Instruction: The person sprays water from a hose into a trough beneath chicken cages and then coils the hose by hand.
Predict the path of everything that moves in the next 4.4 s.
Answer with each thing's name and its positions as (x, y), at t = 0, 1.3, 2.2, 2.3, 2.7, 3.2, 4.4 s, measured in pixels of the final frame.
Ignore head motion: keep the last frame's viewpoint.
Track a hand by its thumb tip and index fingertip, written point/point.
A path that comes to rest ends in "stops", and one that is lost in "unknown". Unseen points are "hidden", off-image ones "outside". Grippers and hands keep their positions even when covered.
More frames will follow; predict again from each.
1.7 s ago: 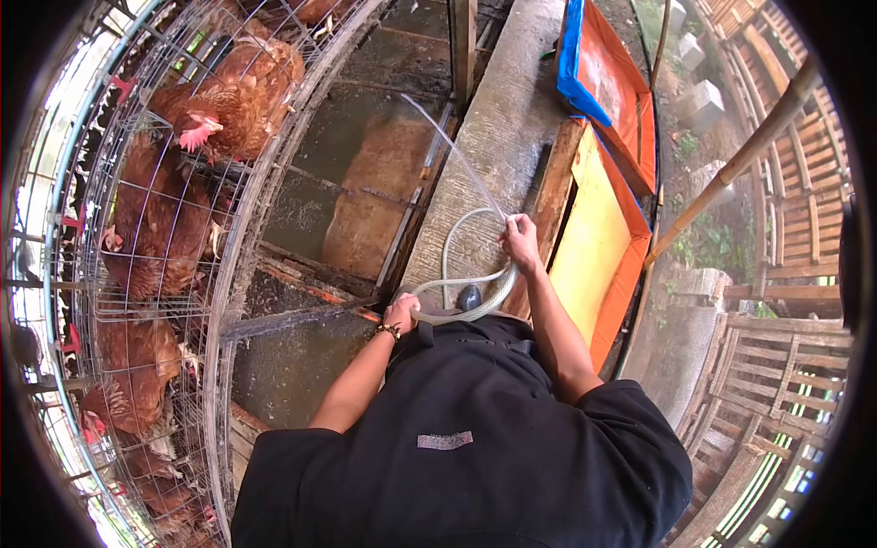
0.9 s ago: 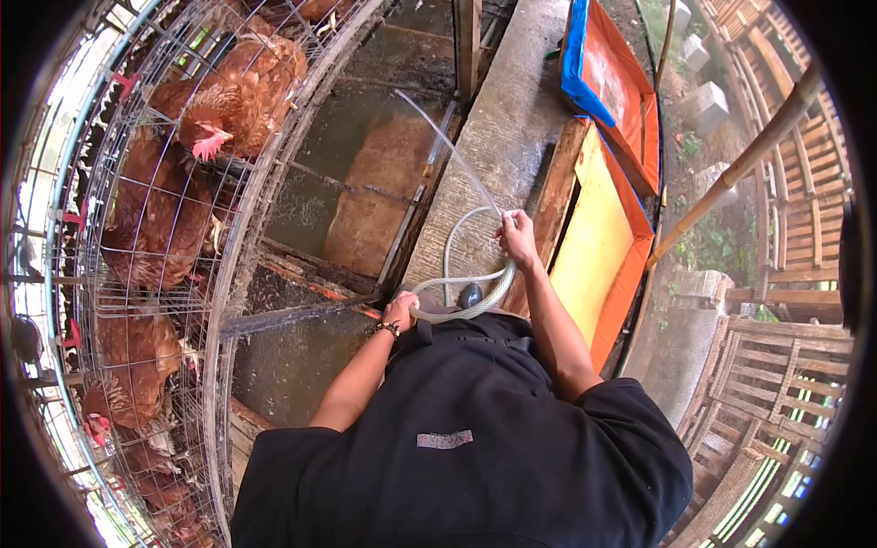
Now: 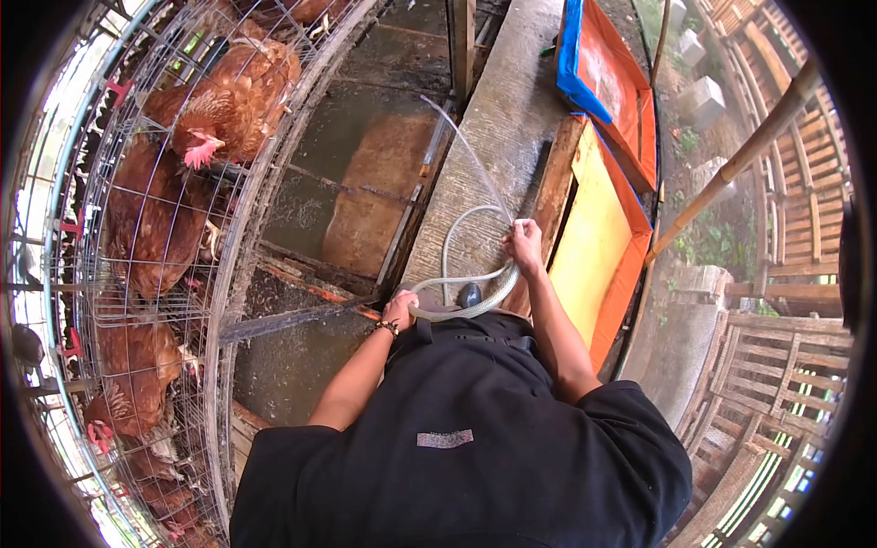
right hand: (517, 220)/(516, 224) (506, 211)/(506, 215) (492, 201)/(493, 205) (491, 199)/(492, 204) (502, 205)/(503, 210) (508, 210)/(509, 216) (497, 204)/(498, 209)

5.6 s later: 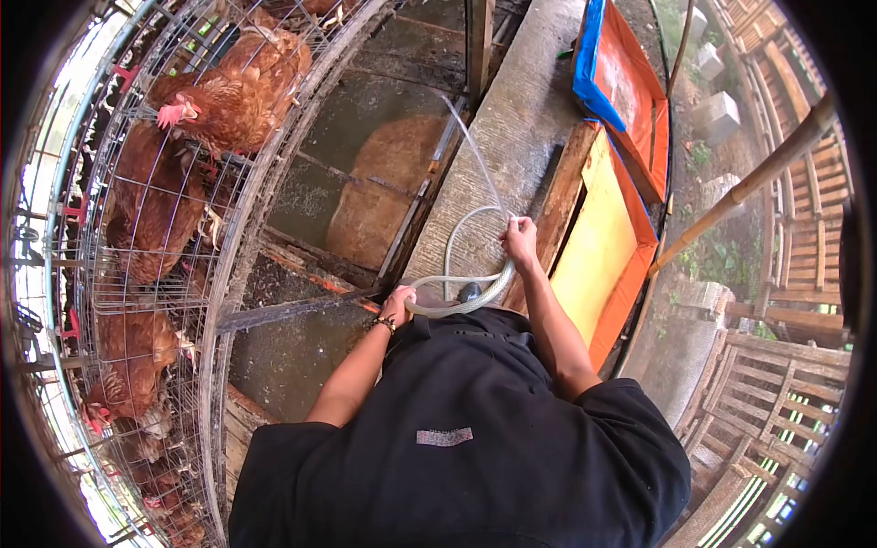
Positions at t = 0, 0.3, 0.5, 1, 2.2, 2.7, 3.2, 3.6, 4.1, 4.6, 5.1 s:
left hand: (412, 301)/(412, 301) (412, 301)/(413, 300) (412, 301)/(412, 300) (413, 300)/(413, 298) (412, 305)/(411, 303) (412, 303)/(412, 301) (413, 304)/(412, 301) (414, 305)/(412, 303) (414, 304)/(413, 302) (411, 303)/(411, 302) (396, 311)/(397, 309)
right hand: (512, 216)/(513, 222) (510, 217)/(510, 223) (508, 217)/(508, 223) (512, 215)/(512, 220) (496, 215)/(497, 221) (510, 218)/(510, 224) (505, 217)/(506, 223) (499, 218)/(500, 223) (508, 218)/(508, 223) (502, 215)/(503, 220) (495, 222)/(497, 226)

